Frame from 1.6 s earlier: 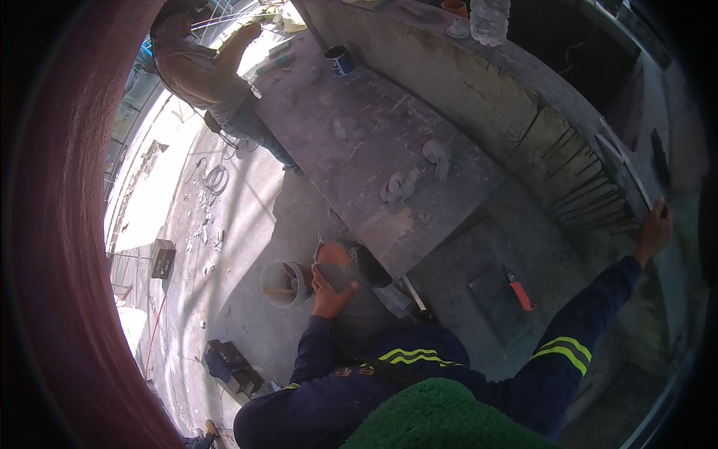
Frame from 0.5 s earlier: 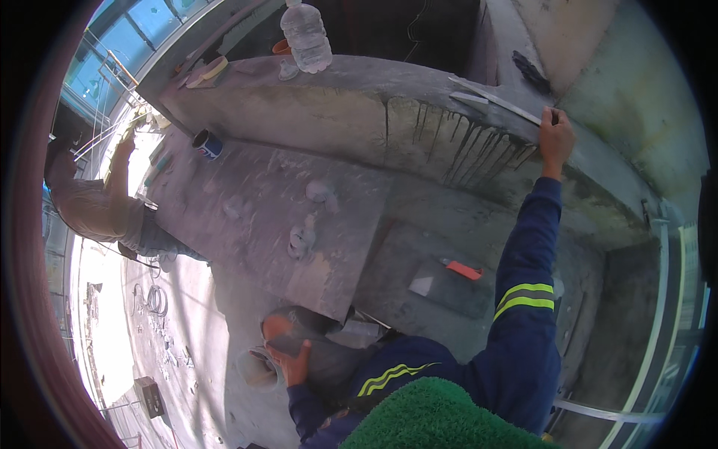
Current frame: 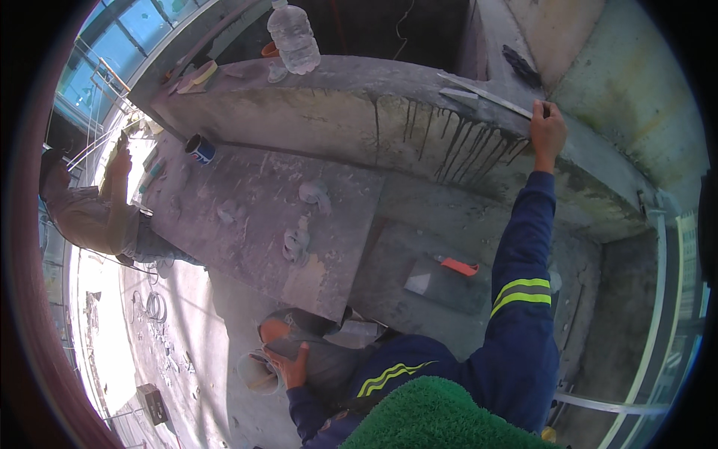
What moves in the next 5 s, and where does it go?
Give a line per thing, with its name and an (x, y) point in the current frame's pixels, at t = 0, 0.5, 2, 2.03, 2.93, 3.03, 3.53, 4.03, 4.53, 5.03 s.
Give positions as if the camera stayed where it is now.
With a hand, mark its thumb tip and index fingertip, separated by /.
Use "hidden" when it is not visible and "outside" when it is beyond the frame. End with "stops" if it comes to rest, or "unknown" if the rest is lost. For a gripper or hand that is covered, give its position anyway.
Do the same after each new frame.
left hand: (305, 347)/(261, 348) (304, 347)/(261, 348) (305, 346)/(259, 344) (305, 345)/(259, 341) (288, 328)/(253, 324) (292, 330)/(255, 326) (296, 329)/(260, 327) stops

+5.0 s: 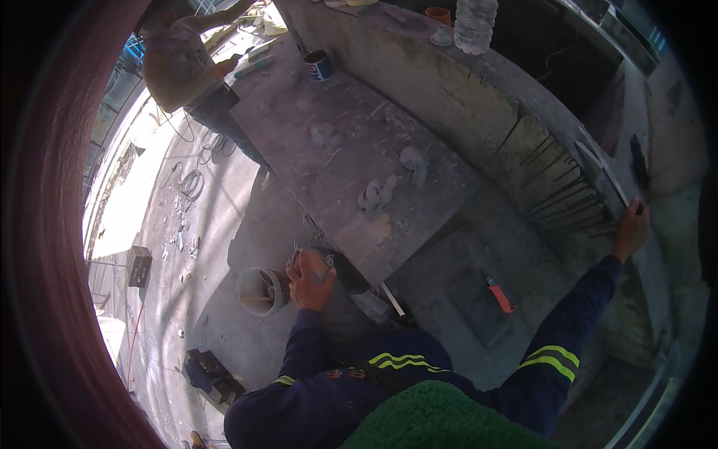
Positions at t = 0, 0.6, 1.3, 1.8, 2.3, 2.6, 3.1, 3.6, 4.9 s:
left hand: (332, 272)/(301, 250) (332, 273)/(300, 250) (332, 274)/(299, 251) (324, 277)/(290, 258) (311, 302)/(284, 286) (368, 324)/(360, 309) (379, 338)/(377, 332) (326, 311)/(323, 308) (342, 265)/(334, 254)

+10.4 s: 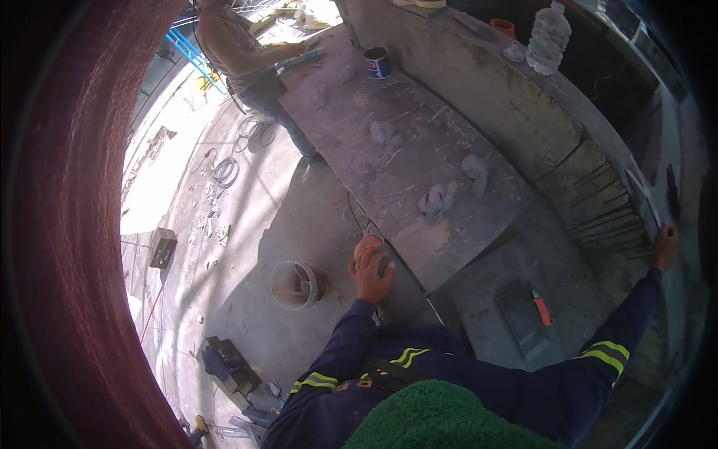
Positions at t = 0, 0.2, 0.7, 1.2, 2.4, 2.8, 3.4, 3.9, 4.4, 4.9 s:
left hand: (391, 266)/(386, 255) (391, 266)/(385, 255) (392, 267)/(386, 255) (390, 267)/(385, 255) (391, 268)/(384, 256) (389, 270)/(383, 258) (383, 281)/(379, 271) (390, 305)/(387, 298) (401, 299)/(402, 288) (372, 269)/(389, 273)
right hand: (667, 222)/(669, 227) (667, 222)/(669, 226) (668, 222)/(670, 227) (668, 222)/(670, 227) (667, 221)/(670, 226) (667, 222)/(669, 225) (667, 218)/(670, 223) (666, 219)/(668, 225) (665, 215)/(666, 220) (653, 246)/(651, 243)

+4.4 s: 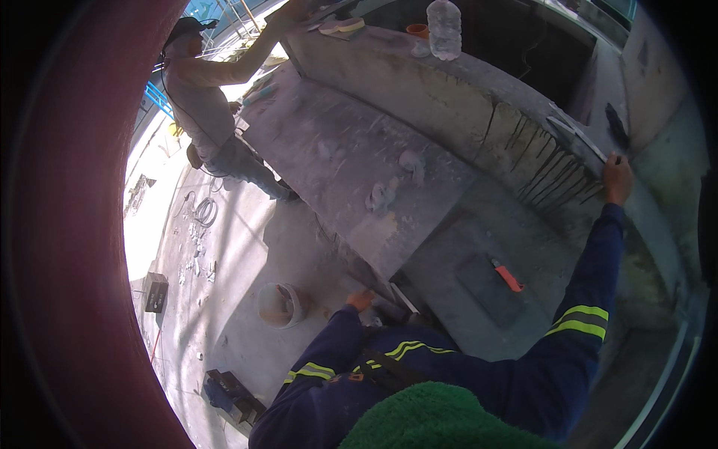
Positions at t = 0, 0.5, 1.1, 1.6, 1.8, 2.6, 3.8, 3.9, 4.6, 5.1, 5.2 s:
large grey stone slab with adhesive blobs: (348, 162) (348, 162) (352, 167) (352, 153) (355, 137) (387, 99) (397, 83) (398, 83) (409, 84) stops
left hand: (374, 299)/(374, 288) (338, 271)/(356, 274) (342, 243)/(363, 257) (330, 236)/(349, 243) (334, 211)/(345, 213) (425, 75)/(412, 85) (452, 50)/(437, 62) (452, 50)/(436, 63) (450, 48)/(434, 58) stops
right hand: (614, 152)/(619, 158) (599, 179)/(599, 180) (395, 278)/(389, 290) (394, 268)/(388, 284) (404, 242)/(398, 264) (492, 130)/(504, 122) (503, 104)/(511, 101) (503, 104)/(511, 101) (495, 91)/(503, 85) (498, 94)/(504, 89) (503, 97)/(513, 94)

